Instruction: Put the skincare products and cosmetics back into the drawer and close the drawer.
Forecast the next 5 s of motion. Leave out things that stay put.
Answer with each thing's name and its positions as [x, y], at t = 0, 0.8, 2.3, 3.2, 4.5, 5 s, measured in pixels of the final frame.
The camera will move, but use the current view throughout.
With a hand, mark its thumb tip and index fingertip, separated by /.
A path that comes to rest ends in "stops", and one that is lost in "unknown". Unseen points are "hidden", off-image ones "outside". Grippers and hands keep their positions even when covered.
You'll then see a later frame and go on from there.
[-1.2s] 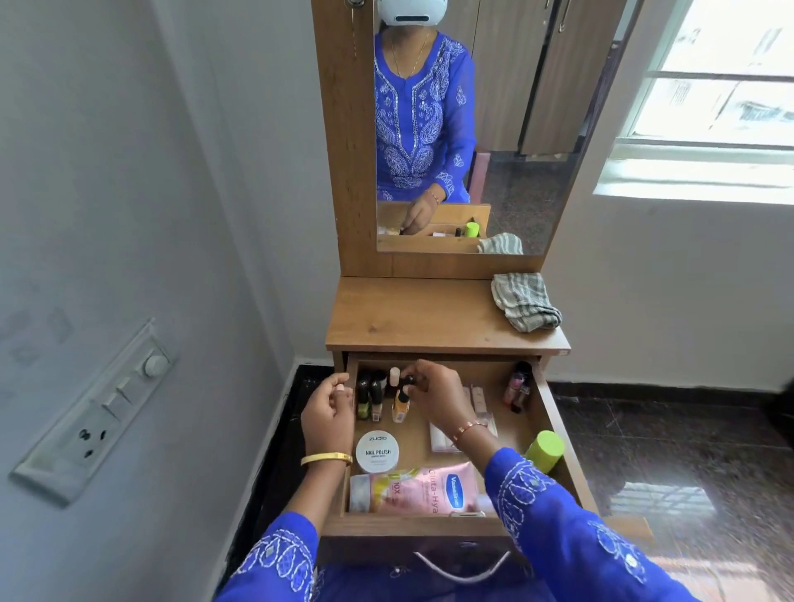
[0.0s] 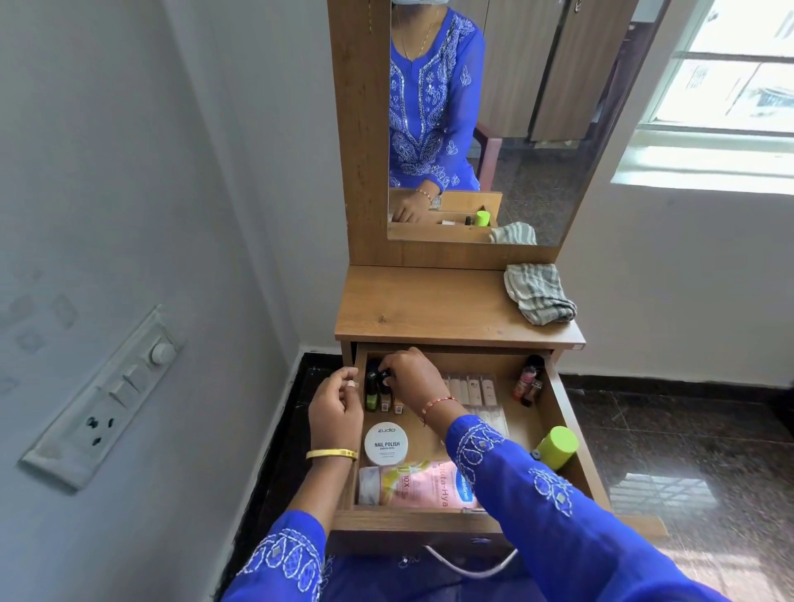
wooden drawer with metal handle: [471, 541] [471, 541] [471, 541] [466, 493] [461, 460] [455, 404]
orange nail polish bottle with black cap: [398, 401] [400, 400] [448, 421] [448, 421] [448, 421] hidden
left hand: [346, 384]/[354, 370] [347, 385]/[356, 372] [438, 482]/[432, 474] [439, 472]/[432, 468] [385, 439]/[415, 460] [389, 383]/[414, 406]
right hand: [391, 374]/[382, 365] [407, 380]/[394, 369] [483, 497]/[488, 472] [463, 484]/[474, 462] [539, 447]/[517, 447] [520, 390]/[507, 398]

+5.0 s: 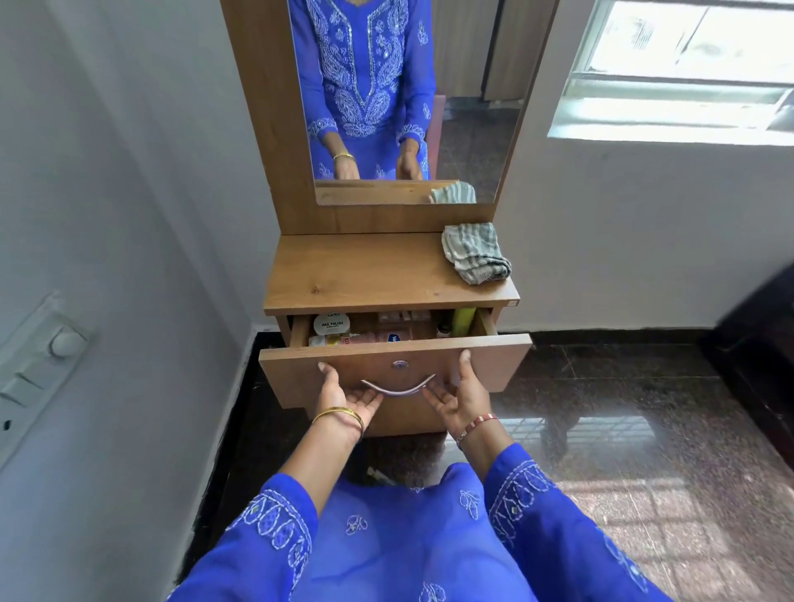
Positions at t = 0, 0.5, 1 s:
wooden drawer with metal handle: [398, 370] [394, 331] [393, 329]
left hand: [325, 355]/[357, 376] [335, 315]/[356, 333] [339, 310]/[360, 328]
right hand: [458, 350]/[448, 359] [449, 309]/[442, 320] [444, 307]/[439, 316]

